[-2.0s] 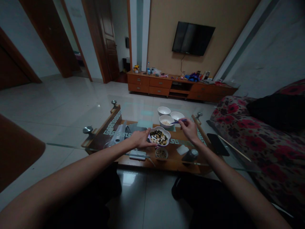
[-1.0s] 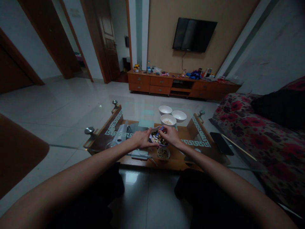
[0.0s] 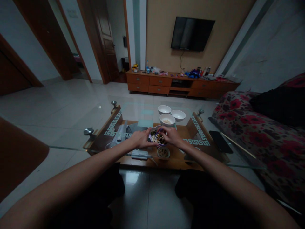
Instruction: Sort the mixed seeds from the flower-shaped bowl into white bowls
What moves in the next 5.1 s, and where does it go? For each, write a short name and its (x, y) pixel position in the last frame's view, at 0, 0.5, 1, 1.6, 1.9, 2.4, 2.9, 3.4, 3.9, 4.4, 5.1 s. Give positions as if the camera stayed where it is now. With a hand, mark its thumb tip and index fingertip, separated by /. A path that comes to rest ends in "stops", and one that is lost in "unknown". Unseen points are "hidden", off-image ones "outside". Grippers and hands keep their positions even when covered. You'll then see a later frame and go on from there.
small purple spoon: (160, 130) (159, 129) (177, 119) (180, 122) (164, 129) (161, 130) (175, 120) (169, 128) (160, 131) stops
right hand: (160, 132)/(157, 132) (159, 132)/(157, 132) (179, 118)/(178, 118) (179, 123)/(178, 123) (162, 131)/(162, 132) (159, 132)/(159, 133) (179, 118)/(178, 120) (171, 127)/(170, 128) (159, 135)/(157, 135) (159, 131)/(158, 132) (159, 132)/(158, 133)

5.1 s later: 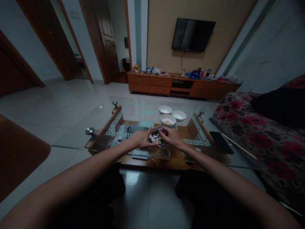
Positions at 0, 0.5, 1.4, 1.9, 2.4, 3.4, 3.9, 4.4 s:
small purple spoon: (161, 130) (175, 117) (173, 131) (159, 121) (151, 134) (152, 138) (153, 137) (162, 121)
left hand: (159, 146)/(153, 128) (159, 145)/(152, 128) (177, 130)/(177, 129) (157, 124)/(160, 122) (151, 136)/(152, 137) (152, 139)/(151, 140) (154, 137)/(152, 139) (161, 121)/(160, 122)
right hand: (160, 132)/(159, 133) (178, 116)/(177, 117) unknown

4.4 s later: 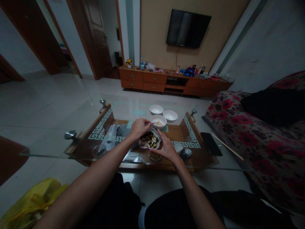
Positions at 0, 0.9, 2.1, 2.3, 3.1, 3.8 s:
small purple spoon: (152, 123) (144, 136) (146, 137) (147, 137) (146, 127) (146, 136)
left hand: (151, 123)/(151, 123) (143, 138)/(144, 139) (146, 138)/(145, 138) (146, 137)/(146, 138) (148, 128)/(149, 129) (146, 136)/(146, 138)

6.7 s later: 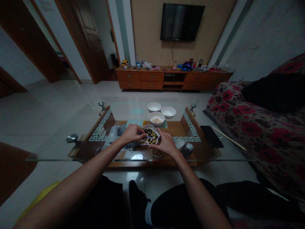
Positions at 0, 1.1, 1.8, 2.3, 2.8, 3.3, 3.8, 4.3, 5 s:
small purple spoon: (145, 134) (144, 124) (146, 133) (147, 133) (147, 134) (147, 133) (147, 134) (146, 125) (144, 128)
left hand: (145, 135)/(146, 136) (146, 124)/(145, 124) (147, 134)/(148, 134) (147, 133)/(147, 134) (147, 134)/(147, 135) (147, 133)/(147, 134) (148, 134)/(148, 135) (148, 125)/(149, 126) (146, 129)/(146, 130)

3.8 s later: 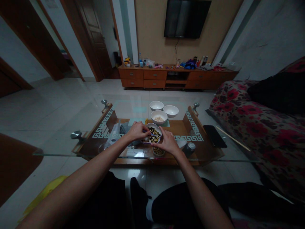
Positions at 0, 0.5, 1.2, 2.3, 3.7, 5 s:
small purple spoon: (149, 132) (148, 123) (146, 127) (150, 132) (143, 126) (143, 131)
left hand: (150, 133)/(150, 134) (150, 124)/(151, 125) (148, 128)/(148, 128) (151, 132)/(150, 133) (144, 127)/(144, 127) (143, 132)/(142, 133)

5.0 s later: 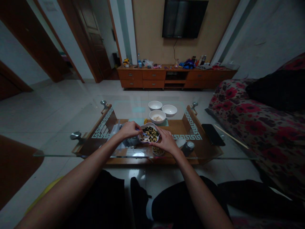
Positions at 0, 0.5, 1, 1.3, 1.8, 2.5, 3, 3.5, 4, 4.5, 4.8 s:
small purple spoon: (142, 130) (143, 128) (151, 120) (143, 122) (140, 128) (141, 129) (144, 128) (144, 128) (146, 119) (145, 122) (142, 128)
left hand: (141, 132)/(141, 133) (142, 129)/(142, 130) (150, 118)/(150, 120) (144, 123)/(144, 124) (140, 130)/(141, 131) (139, 131)/(141, 134) (145, 130)/(143, 133) (145, 131)/(143, 134) (145, 119)/(146, 119) (146, 121)/(145, 121) (143, 129)/(143, 130)

